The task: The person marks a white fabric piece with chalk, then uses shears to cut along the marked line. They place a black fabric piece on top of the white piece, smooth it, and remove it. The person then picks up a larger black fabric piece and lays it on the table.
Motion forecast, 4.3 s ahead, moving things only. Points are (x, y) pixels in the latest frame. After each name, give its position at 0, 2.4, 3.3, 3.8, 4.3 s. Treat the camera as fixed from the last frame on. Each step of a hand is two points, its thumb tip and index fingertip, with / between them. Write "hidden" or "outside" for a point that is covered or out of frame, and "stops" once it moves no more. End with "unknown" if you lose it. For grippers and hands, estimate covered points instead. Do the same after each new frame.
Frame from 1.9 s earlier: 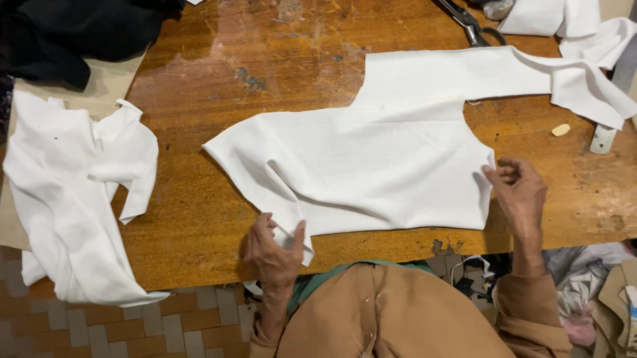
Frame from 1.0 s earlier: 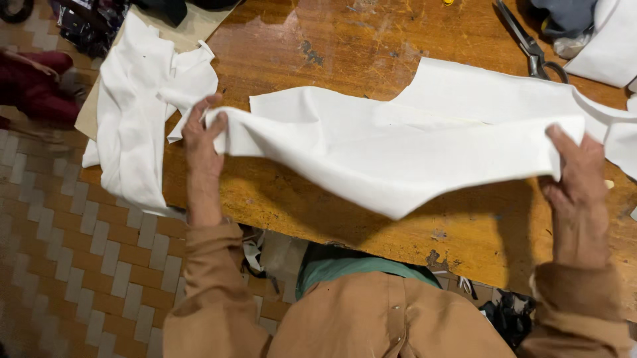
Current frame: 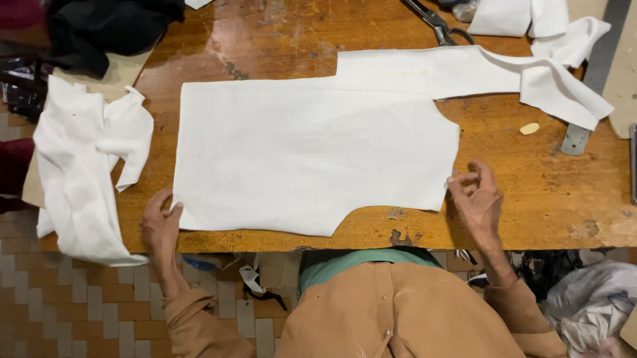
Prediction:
white cut garment panel: (314, 154) (210, 107) stops
black cut garment panel: hidden outside (271, 167) (251, 168) (157, 166)
left hand: (182, 207)/(169, 193) outside (257, 173)/(258, 157) (277, 161)/(277, 151) (104, 153)/(108, 141)
right hand: (450, 180)/(471, 159) (250, 198)/(250, 149) (348, 152)/(364, 133) (325, 171)/(324, 163) (287, 196)/(282, 188)

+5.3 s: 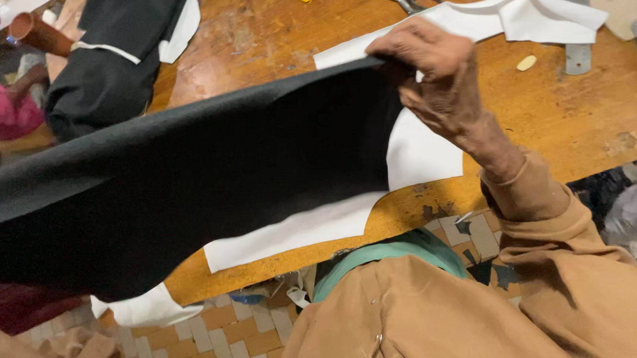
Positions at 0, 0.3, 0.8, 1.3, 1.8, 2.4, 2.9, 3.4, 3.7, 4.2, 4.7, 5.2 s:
black cut garment panel: (199, 179) (315, 147) (317, 153) (318, 152) (323, 150) (332, 163) (339, 162) (348, 159) (347, 158) (344, 157) (326, 135) (335, 153)
left hand: (37, 256)/(24, 236) (134, 245)/(131, 229) (236, 257)/(242, 233) (273, 241)/(280, 227) (270, 235)/(286, 219) (304, 241)/(315, 228) (345, 110)/(341, 97) (379, 84)/(374, 77) (380, 72)/(375, 71) (397, 70)/(384, 64) (402, 62)/(399, 43) (208, 150)/(206, 143)
right hand: (378, 59)/(373, 53) (460, 109)/(450, 106) (442, 164)/(442, 154) (424, 149)/(437, 140) (413, 130)/(422, 97) (451, 144)/(462, 107) (448, 138)/(457, 116) (447, 139)/(455, 112) (453, 135)/(461, 105) (460, 132)/(469, 102) (463, 134)/(471, 107) (409, 134)/(409, 113)

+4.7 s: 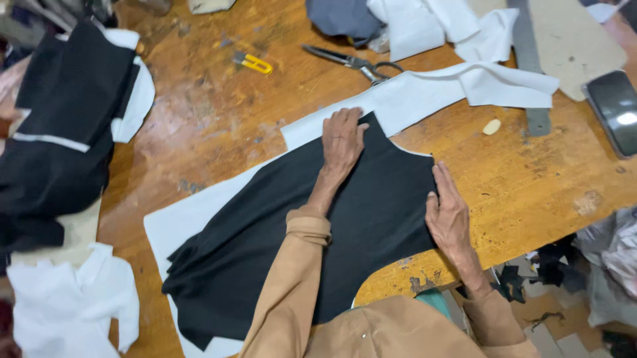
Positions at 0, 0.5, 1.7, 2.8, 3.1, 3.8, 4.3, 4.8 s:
black cut garment panel: (299, 204) (310, 222) (301, 222) (285, 224) (293, 223) (287, 220) (279, 229) (276, 233)
left hand: (366, 125)/(362, 109) (174, 234)/(172, 227) (154, 227)/(126, 218) (200, 335)/(188, 338) (209, 325)/(203, 330) (209, 328)/(199, 327) (194, 341)/(192, 338) outside
right hand: (433, 194)/(438, 167) (381, 202)/(379, 182) (354, 167)/(355, 160) (368, 166)/(363, 161) stops

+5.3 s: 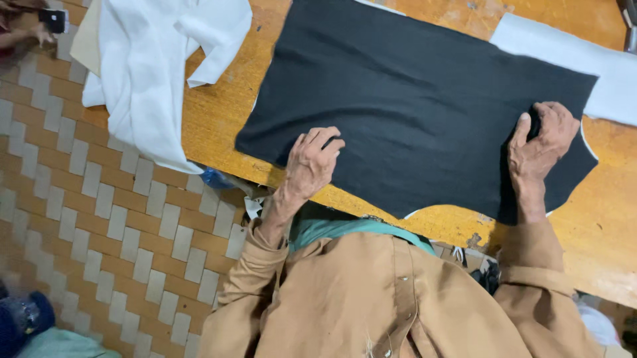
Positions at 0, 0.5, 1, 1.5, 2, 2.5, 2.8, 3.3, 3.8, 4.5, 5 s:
white cut garment panel: (283, 157) (283, 157) (283, 157) hidden hidden hidden hidden hidden hidden hidden (450, 155)
black cut garment panel: (413, 114) (413, 114) (413, 114) (413, 114) (413, 114) (413, 114) (413, 114) (413, 114) (413, 114) (416, 113) (358, 100)
left hand: (335, 153)/(338, 144) (379, 186)/(390, 172) (351, 96)/(349, 74) (378, 37)/(377, 1) (305, 111)/(290, 96) (372, 138)/(373, 113) (395, 147)/(402, 126) (543, 211)/(565, 186) (419, 136)/(409, 102) (378, 118)/(368, 80) (283, 130)/(274, 108)
right hand: (529, 126)/(534, 117) (521, 124)/(534, 110) (521, 183)/(513, 178) (497, 159)/(505, 147) (548, 188)/(552, 180) (449, 168)/(459, 156) (607, 222)/(611, 214) (588, 273)/(599, 267) (611, 256)/(624, 250) (550, 151)/(576, 155) (438, 94)/(456, 63)

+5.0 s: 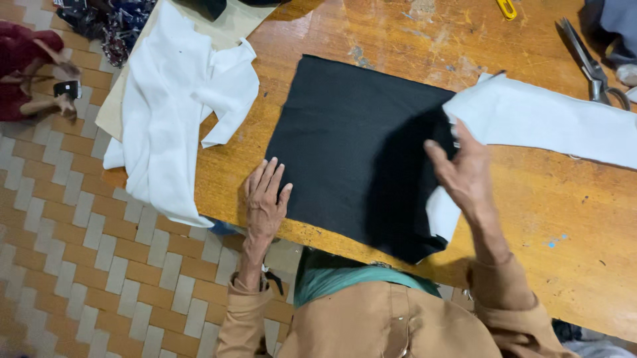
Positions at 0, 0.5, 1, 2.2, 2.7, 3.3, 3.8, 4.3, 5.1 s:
white cut garment panel: (448, 204) (354, 147) (346, 138) outside hidden hidden outside stops
black cut garment panel: (358, 154) (321, 216) (300, 206) hidden hidden hidden outside stops
large black fabric piece: (214, 6) (214, 6) (214, 6) (214, 6) (214, 6) (214, 6) (214, 6) (214, 6) outside
left hand: (290, 183)/(281, 163) (300, 165)/(289, 141) (286, 170)/(282, 154) (287, 169)/(283, 161) (289, 172)/(287, 167) (293, 100)/(286, 79) (361, 137)/(358, 109) (359, 131)/(353, 111) outside
right hand: (430, 147)/(443, 120) (414, 175)/(439, 153) (370, 159)/(397, 135) outside unknown

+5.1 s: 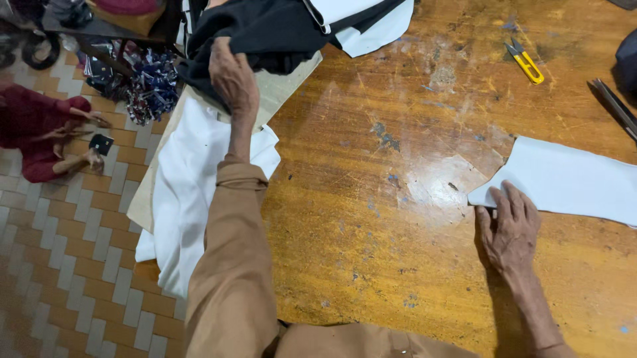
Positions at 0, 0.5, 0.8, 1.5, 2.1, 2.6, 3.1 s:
large black fabric piece: (259, 40) (179, 65) (250, 121) (381, 224) (455, 239) (458, 234) (436, 236)
left hand: (232, 37)/(222, 22) (19, 90)/outside unknown
right hand: (479, 210)/(496, 192) (437, 214)/(462, 189) (332, 205)/(383, 152) (636, 237)/(632, 210) outside (636, 233)/outside outside

